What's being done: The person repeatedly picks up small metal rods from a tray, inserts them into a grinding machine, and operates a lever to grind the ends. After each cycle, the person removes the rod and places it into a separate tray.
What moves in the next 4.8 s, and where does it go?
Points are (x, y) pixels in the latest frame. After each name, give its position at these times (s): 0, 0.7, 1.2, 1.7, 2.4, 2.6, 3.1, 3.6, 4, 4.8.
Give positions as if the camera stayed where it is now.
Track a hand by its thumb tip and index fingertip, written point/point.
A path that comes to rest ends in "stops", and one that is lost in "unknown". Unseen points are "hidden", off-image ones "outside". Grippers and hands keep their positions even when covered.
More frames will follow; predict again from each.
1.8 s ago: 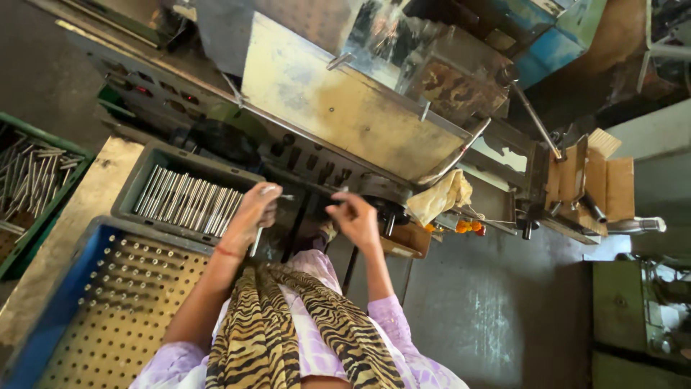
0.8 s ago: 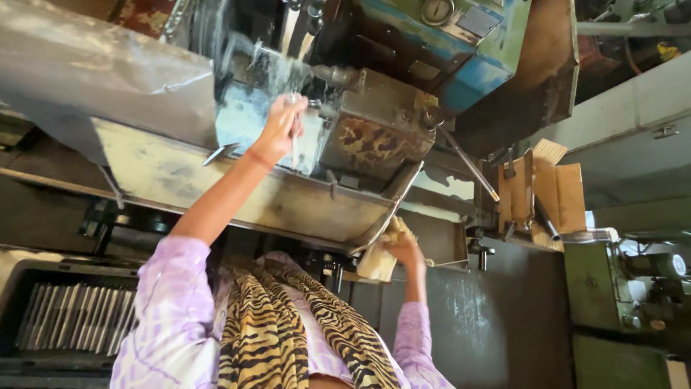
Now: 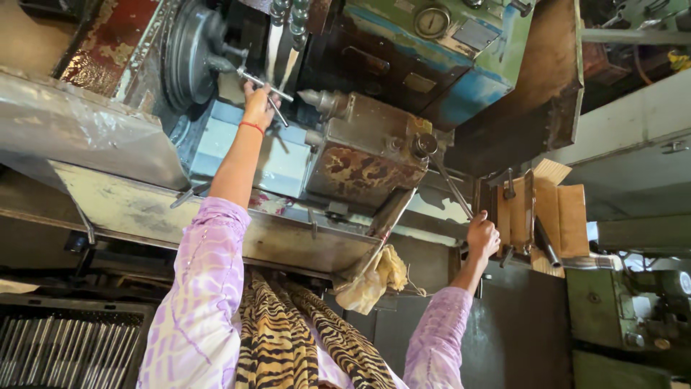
steel rod: (276, 111) (269, 86) (271, 85) (273, 84) (267, 81) (267, 81) (267, 81) hidden hidden hidden
steel rod: (269, 88) (265, 90) (265, 89) (267, 87) (291, 194) (267, 221) (167, 266) (97, 309) (85, 340) outside
metal ring clamp with stem: (259, 91) (244, 73) (241, 70) (241, 70) (220, 75) (220, 75) hidden hidden hidden hidden
metal ring clamp with stem: (242, 69) (237, 78) (235, 80) (235, 79) (248, 160) (226, 192) (139, 261) (109, 323) (98, 358) outside
small T-handle key: (313, 223) (313, 223) (313, 223) (313, 223) (313, 223) (313, 223) (295, 204) (111, 350) (99, 384) outside
left hand: (272, 73)/(255, 64) (268, 66)/(245, 62) (267, 66)/(241, 60) (267, 65)/(239, 58) (256, 169)/(269, 170) (236, 209)/(250, 207) (128, 244)/(136, 241) (100, 309)/(105, 300) (79, 342)/(85, 332) outside
right hand: (485, 205)/(482, 222) (493, 200)/(488, 213) (487, 207)/(483, 218) (482, 213)/(489, 219) (390, 297)/(387, 297) (402, 282)/(400, 291) (302, 183)/(309, 189) (130, 314)/(146, 317) (120, 336)/(134, 340) (133, 339)/(155, 349)

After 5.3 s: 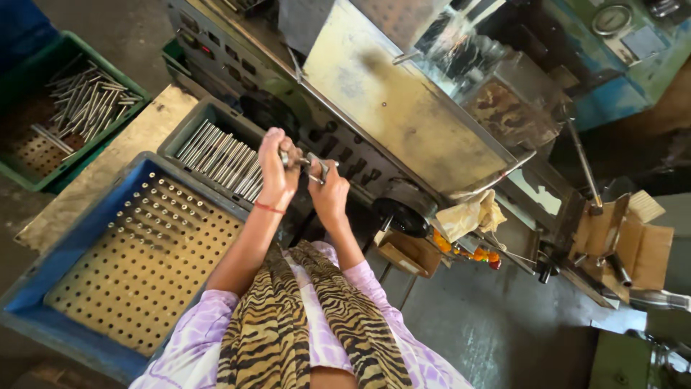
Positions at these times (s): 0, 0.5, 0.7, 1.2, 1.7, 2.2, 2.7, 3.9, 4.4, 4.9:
steel rod: (284, 156) (303, 152) (300, 145) (278, 123) (289, 147) (286, 145) (284, 170) (208, 184) (188, 212) hidden
metal ring clamp with stem: (292, 159) (310, 167) (310, 164) (243, 124) (291, 145) (287, 146) (286, 170) (367, 171) (357, 178) (324, 171)
small T-handle key: (316, 171) (328, 176) (335, 172) (421, 162) (484, 121) (477, 126) stops
left hand: (280, 132)/(274, 140) (316, 157)/(306, 152) (314, 147)/(305, 144) (234, 100)/(233, 115) (303, 152)/(286, 145) (306, 139)/(298, 157) (307, 161)/(290, 168) (213, 171)/(215, 168) (199, 200)/(194, 207) (225, 161)/(231, 158)
right hand: (315, 165)/(320, 165) (324, 162)/(323, 179) (330, 164)/(324, 174) (421, 151)/(412, 155) (479, 113)/(488, 119) (325, 156)/(322, 165) (316, 159)/(314, 172) (381, 187)/(383, 184) (369, 192)/(371, 188) (342, 183)/(343, 177)

